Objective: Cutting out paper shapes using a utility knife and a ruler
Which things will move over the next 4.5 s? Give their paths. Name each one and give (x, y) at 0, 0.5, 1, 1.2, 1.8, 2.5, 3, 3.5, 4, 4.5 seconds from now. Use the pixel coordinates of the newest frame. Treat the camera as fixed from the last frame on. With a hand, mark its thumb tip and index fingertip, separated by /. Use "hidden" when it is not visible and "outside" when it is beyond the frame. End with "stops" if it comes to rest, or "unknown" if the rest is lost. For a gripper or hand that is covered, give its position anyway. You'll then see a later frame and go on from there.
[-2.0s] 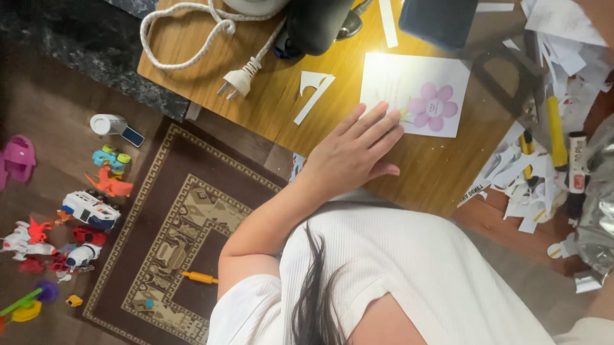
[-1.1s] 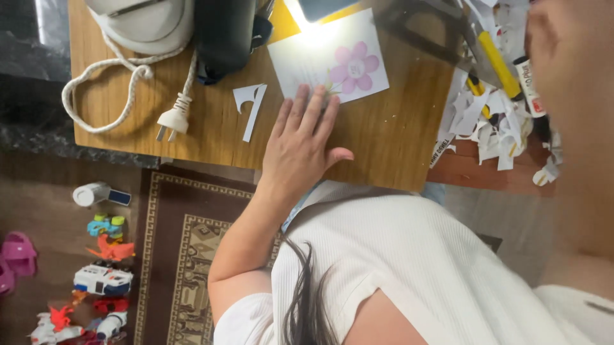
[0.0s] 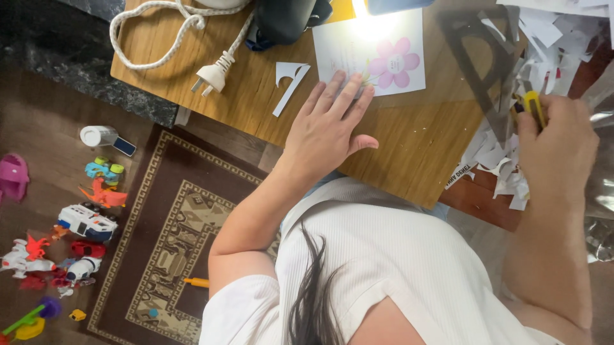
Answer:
white card with pink flower: (369, 55) (369, 55) (369, 55) (369, 55) (353, 32) (347, 33) stops
yellow utility knife: (533, 108) (496, 89) (518, 107) (537, 111) (450, 46) (402, 34) (389, 34) (390, 42) stops
dark translucent triangle ruler: (483, 59) (482, 45) (505, 62) (518, 69) (497, 53) (449, 16) stops
left hand: (382, 145)/(370, 88) (389, 144)/(373, 84) (386, 140)/(371, 79) (386, 139)/(371, 79) (396, 135)/(387, 76) (388, 135)/(396, 70) (389, 136)/(396, 73) (388, 137)/(397, 73) stops
right hand: (526, 114)/(539, 104) (472, 87)/(487, 55) (514, 105)/(520, 91) (523, 110)/(540, 98) (455, 63)/(450, 49) (423, 27)/(408, 32) (425, 16)/(398, 39) (426, 23)/(404, 41) (427, 24)/(411, 46) (436, 32)/(407, 43)

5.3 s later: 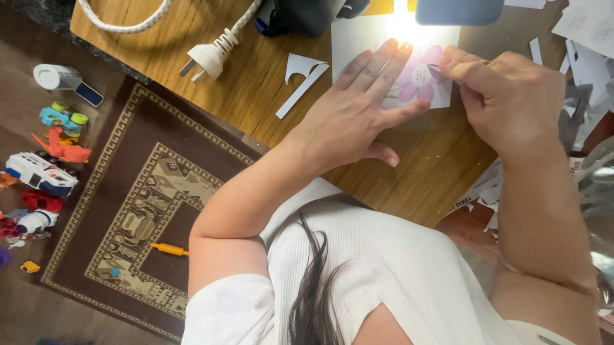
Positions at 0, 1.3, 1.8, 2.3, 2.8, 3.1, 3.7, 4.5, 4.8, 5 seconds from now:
white card with pink flower: (394, 61) (394, 62) (394, 61) (393, 60) (398, 71) (398, 68) (397, 67) (398, 69) (398, 77) (395, 82)
left hand: (396, 167)/(430, 100) (395, 169)/(430, 99) (395, 169)/(430, 98) (397, 168)/(428, 99) (420, 170)/(437, 95) (412, 164)/(435, 97) (412, 166)/(436, 98) (414, 168)/(436, 98) (429, 170)/(440, 95) (437, 164)/(437, 82)
right hand: (476, 69)/(446, 67) (471, 79)/(446, 71) (462, 86)/(444, 71) (460, 93)/(442, 78) (481, 87)/(456, 71) (481, 92)/(454, 73) (470, 93)/(454, 77) (465, 105)/(453, 78) (475, 92)/(457, 76) (476, 76)/(454, 67)

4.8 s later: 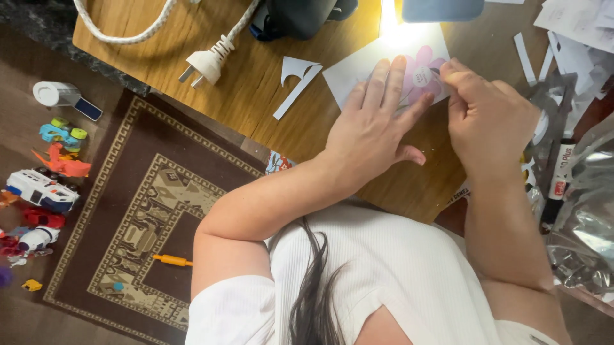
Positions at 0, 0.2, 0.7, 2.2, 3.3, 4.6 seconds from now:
white card with pink flower: (390, 75) (387, 79) (384, 74) (384, 74) (388, 79) (403, 71)
yellow utility knife: (438, 72) (435, 65) (430, 57) stops
left hand: (425, 163)/(431, 89) (432, 157)/(427, 77) (423, 160)/(430, 83) (416, 155)/(430, 82) (427, 152)/(435, 76) (423, 149)/(432, 73)
right hand: (464, 85)/(446, 70) (464, 70)/(442, 63) (472, 68)/(439, 55) (460, 72)/(437, 57) stops

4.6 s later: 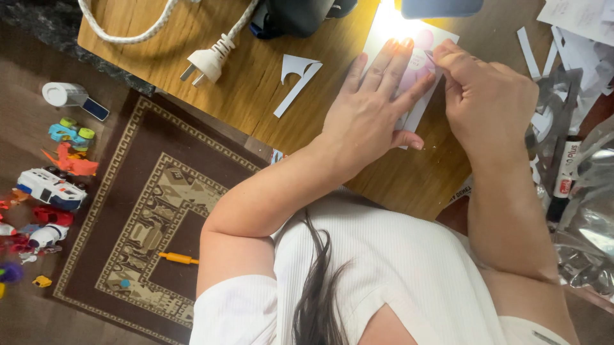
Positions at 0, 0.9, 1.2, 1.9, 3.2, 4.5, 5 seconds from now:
white card with pink flower: (403, 69) (406, 81) (410, 85) (409, 85) (413, 86) (412, 81) (411, 81)
left hand: (424, 147)/(432, 71) (442, 143)/(436, 64) (428, 147)/(435, 74) (426, 147)/(437, 74) (441, 145)/(438, 72) (432, 143)/(437, 67) (429, 142)/(436, 65)

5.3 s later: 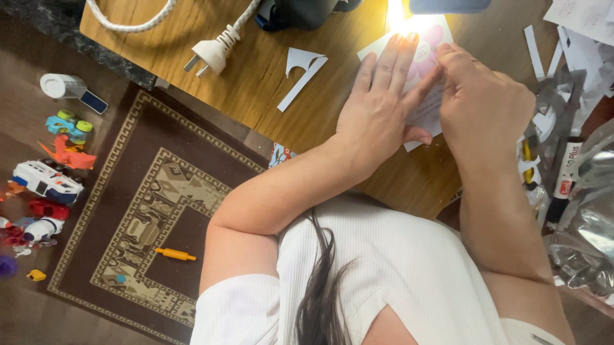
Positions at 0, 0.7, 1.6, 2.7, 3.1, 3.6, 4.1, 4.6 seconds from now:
white card with pink flower: (416, 80) (439, 75) (439, 72) (439, 71) (439, 70) (448, 68) (447, 63) (448, 62)
left hand: (431, 139)/(442, 66) (440, 145)/(444, 70) (417, 140)/(438, 66) (417, 139)/(439, 66) (417, 139)/(439, 67) (430, 139)/(445, 56) (426, 144)/(437, 66) (422, 142)/(438, 64)
right hand: (457, 73)/(442, 47) (472, 65)/(444, 47) (462, 74)/(443, 44) (453, 72)/(443, 49) (454, 80)/(444, 48) (466, 63)/(443, 47) (466, 70)/(441, 49) (456, 69)/(441, 48)

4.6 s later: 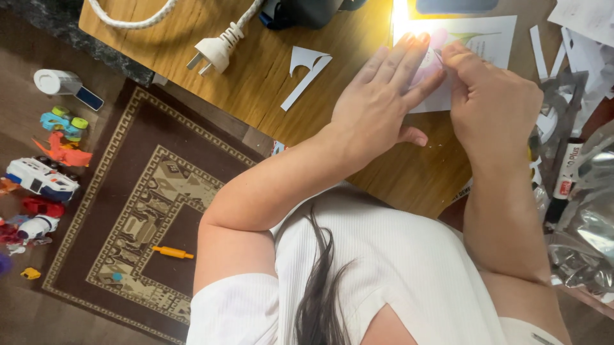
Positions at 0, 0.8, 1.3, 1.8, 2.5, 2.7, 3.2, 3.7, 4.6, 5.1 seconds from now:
white card with pink flower: (454, 63) (454, 62) (455, 58) (454, 60) (454, 61) (456, 60) (458, 46) (459, 51) (461, 45) (482, 42)
yellow utility knife: (439, 56) (441, 56) (440, 60) (437, 62) (439, 65) (440, 65) (445, 62) (440, 64) (444, 63) (475, 55)
left hand: (427, 142)/(444, 65) (426, 149)/(446, 81) (416, 139)/(440, 71) (412, 150)/(440, 81) (414, 151)/(445, 81) (421, 152)/(450, 77) (424, 155)/(448, 86) (415, 155)/(445, 90) (438, 152)/(451, 82) (442, 140)/(471, 76)
right hand: (462, 70)/(447, 49) (463, 76)/(449, 52) (469, 77)/(447, 54) (459, 79)/(445, 60) (456, 87)/(446, 61) (458, 89)/(446, 63) (472, 74)/(453, 56) (463, 90)/(447, 62) (470, 83)/(454, 61) (501, 72)/(481, 52)

